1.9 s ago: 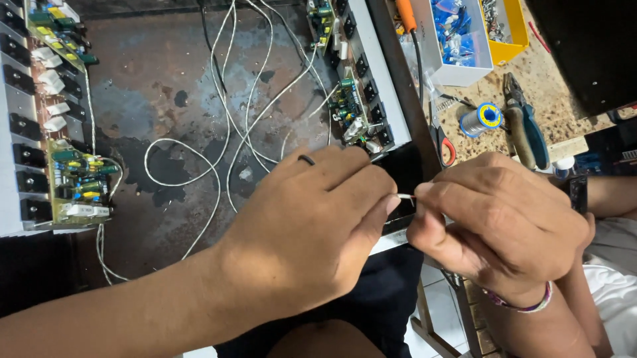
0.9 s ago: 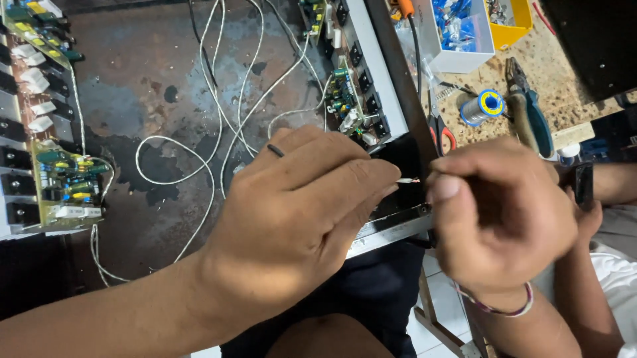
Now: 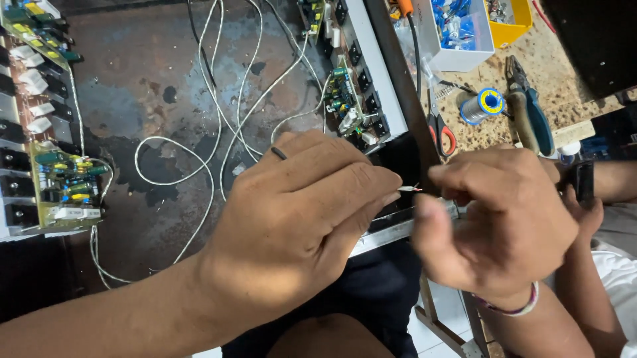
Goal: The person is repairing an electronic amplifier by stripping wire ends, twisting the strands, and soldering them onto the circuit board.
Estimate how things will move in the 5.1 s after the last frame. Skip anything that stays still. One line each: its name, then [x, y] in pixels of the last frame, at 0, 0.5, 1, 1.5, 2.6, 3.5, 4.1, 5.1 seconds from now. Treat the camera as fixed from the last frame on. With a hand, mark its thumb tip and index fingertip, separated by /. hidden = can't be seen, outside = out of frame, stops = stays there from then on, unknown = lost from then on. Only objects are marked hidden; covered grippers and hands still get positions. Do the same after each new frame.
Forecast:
white shielded wire: [406, 189] [374, 195] [374, 197] [371, 188] [314, 138] stops
white shielded wire: [245, 119] [245, 119] [245, 119] [245, 119] [330, 121] [446, 203] [448, 259] [430, 275]
left hand: [388, 187]/[393, 183] [368, 142]/[371, 119] [318, 185]/[325, 182] [279, 173]/[300, 175] [331, 179]/[325, 135] [414, 214]/[413, 194] [418, 257]/[431, 246] [397, 259]/[417, 256]
right hand: [431, 190]/[440, 176] [477, 205]/[466, 205] [501, 218]/[497, 215] [492, 210]/[488, 205] [533, 213]/[500, 211] [449, 187]/[451, 178] [479, 236]/[430, 210] [467, 248]/[433, 218]

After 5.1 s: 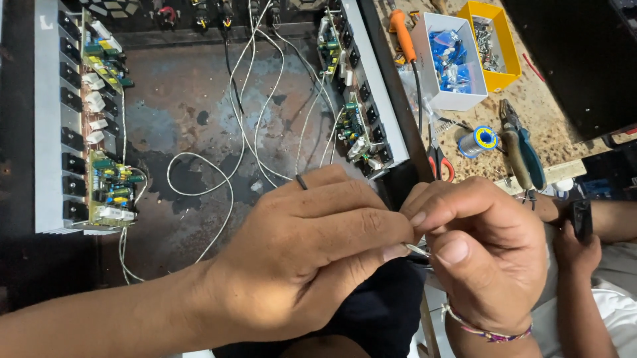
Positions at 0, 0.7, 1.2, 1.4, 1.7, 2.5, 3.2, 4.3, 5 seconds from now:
white shielded wire: [416, 251] [417, 244] [411, 242] [410, 245] [411, 252] [397, 257] [390, 258] [390, 263] [385, 265]
left hand: [393, 242]/[409, 245] [385, 232]/[410, 233] [382, 232]/[402, 240] [381, 236]/[402, 240] [379, 237]/[400, 253] [380, 247]/[386, 257] [372, 240]/[376, 259] [374, 251]/[381, 256] [373, 248]/[373, 262]
right hand: [448, 242]/[424, 224] [437, 262]/[432, 230] [427, 256]/[429, 233] [443, 252]/[428, 233] [440, 243]/[426, 239] [419, 254]/[407, 248] [410, 259]/[415, 239] [397, 285]/[407, 249] [407, 265]/[395, 250]

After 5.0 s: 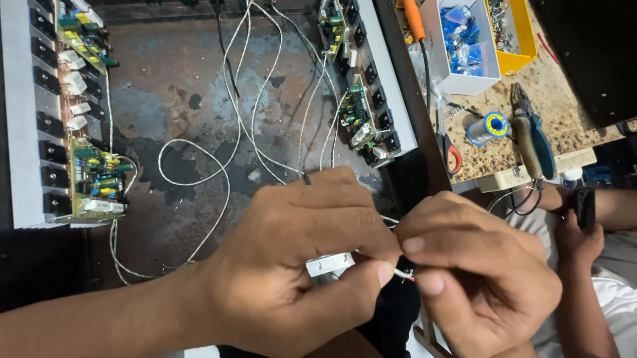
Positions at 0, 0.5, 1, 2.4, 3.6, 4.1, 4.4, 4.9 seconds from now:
white shielded wire: [402, 273] [402, 282] [405, 274] [391, 280] [365, 204] [366, 202] [370, 203] [326, 178]
left hand: [391, 256]/[390, 272] [389, 267]/[388, 278] [386, 261]/[391, 270] [392, 279]/[377, 274] [382, 268]/[362, 286] [384, 269]/[370, 279] [389, 272]/[379, 284] [391, 258]/[385, 273]
right hand: [425, 272]/[411, 253] [427, 296]/[408, 266] [420, 301]/[412, 257] [391, 304]/[404, 266] [387, 287]/[403, 262] [388, 287]/[403, 261] [396, 288]/[410, 263] [408, 264]/[413, 251]

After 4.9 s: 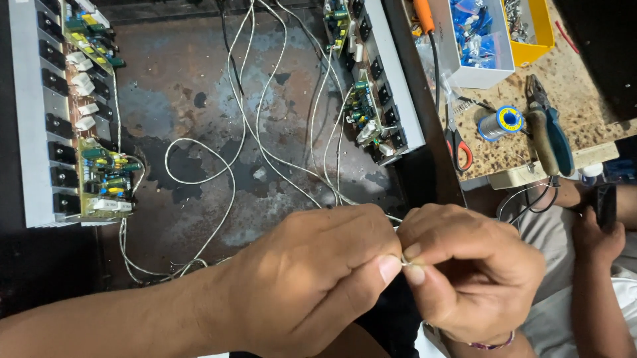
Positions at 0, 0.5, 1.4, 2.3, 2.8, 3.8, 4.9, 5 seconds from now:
white shielded wire: [323, 179] [416, 229] [395, 236] [400, 246] [324, 169] [400, 226] [314, 141] [310, 147]
left hand: [388, 263]/[384, 278] [398, 241]/[404, 215] [374, 237]/[370, 247] [379, 247]/[392, 248] [368, 230]/[399, 237] [382, 225]/[390, 227] [368, 209]/[390, 217] [370, 213]/[388, 214]
right hand: [410, 268]/[415, 254] [424, 244]/[431, 241] [397, 238]/[422, 215] [423, 255]/[426, 229] [402, 244]/[417, 225] [401, 238]/[422, 217] [413, 223]/[420, 235] [417, 223]/[414, 224]

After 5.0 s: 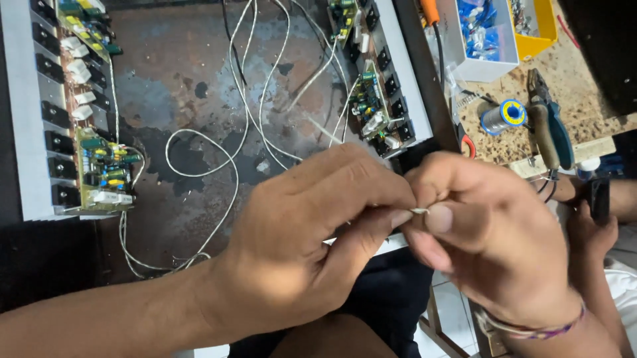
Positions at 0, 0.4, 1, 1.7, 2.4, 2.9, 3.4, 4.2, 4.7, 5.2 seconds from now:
white shielded wire: [326, 132] [323, 134] [320, 124] [315, 124] [317, 125] [300, 114] [354, 92] [296, 96] [310, 92] [304, 96]
red and black scissors: [459, 129] [459, 129] [459, 129] [459, 129] [459, 129] [459, 129] [459, 129] [511, 119] [477, 211] [417, 207]
left hand: [395, 200]/[411, 202] [399, 204]/[402, 211] [393, 193]/[396, 203] [387, 193]/[386, 197] [392, 193]/[399, 193] [396, 190]/[400, 185] [399, 180]/[401, 170] [383, 178]/[385, 179] [377, 178]/[377, 181] [376, 177]/[372, 181]
right hand: [436, 211]/[430, 213] [410, 201]/[448, 199] [414, 197]/[458, 185] [416, 185]/[453, 188] [438, 195]/[430, 199] [445, 175]/[464, 192] [464, 144]/[484, 143] [499, 146]/[487, 132] [429, 241]/[448, 182] [398, 253]/[413, 194]

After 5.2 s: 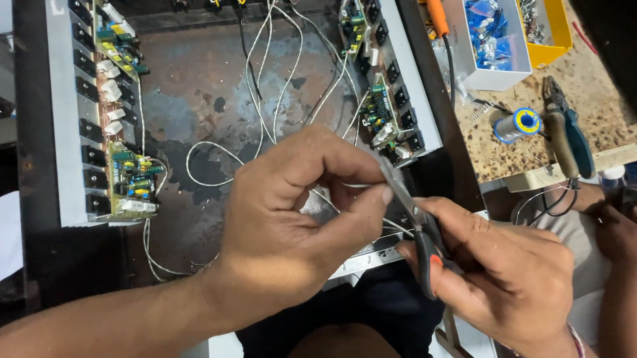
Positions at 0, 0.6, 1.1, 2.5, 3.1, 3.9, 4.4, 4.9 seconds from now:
white shielded wire: [315, 116] [311, 120] [314, 111] [321, 120] [345, 141] [353, 143] stops
red and black scissors: [419, 219] [427, 220] [608, 187] [581, 196] [442, 231] [494, 251] [542, 208] [494, 164]
left hand: [382, 190]/[378, 194] [391, 189]/[388, 190] [400, 196]/[400, 195] [390, 185]/[401, 167] [415, 213]/[420, 211] [415, 221]/[415, 225] [419, 219]/[415, 217] [416, 210]/[420, 203]
right hand: [407, 263]/[421, 205] [412, 258]/[434, 199] [572, 180]/[597, 172] [534, 254]/[515, 184] [414, 292]/[440, 207] [497, 247]/[482, 213] [504, 265]/[497, 185] [487, 177]/[499, 153]

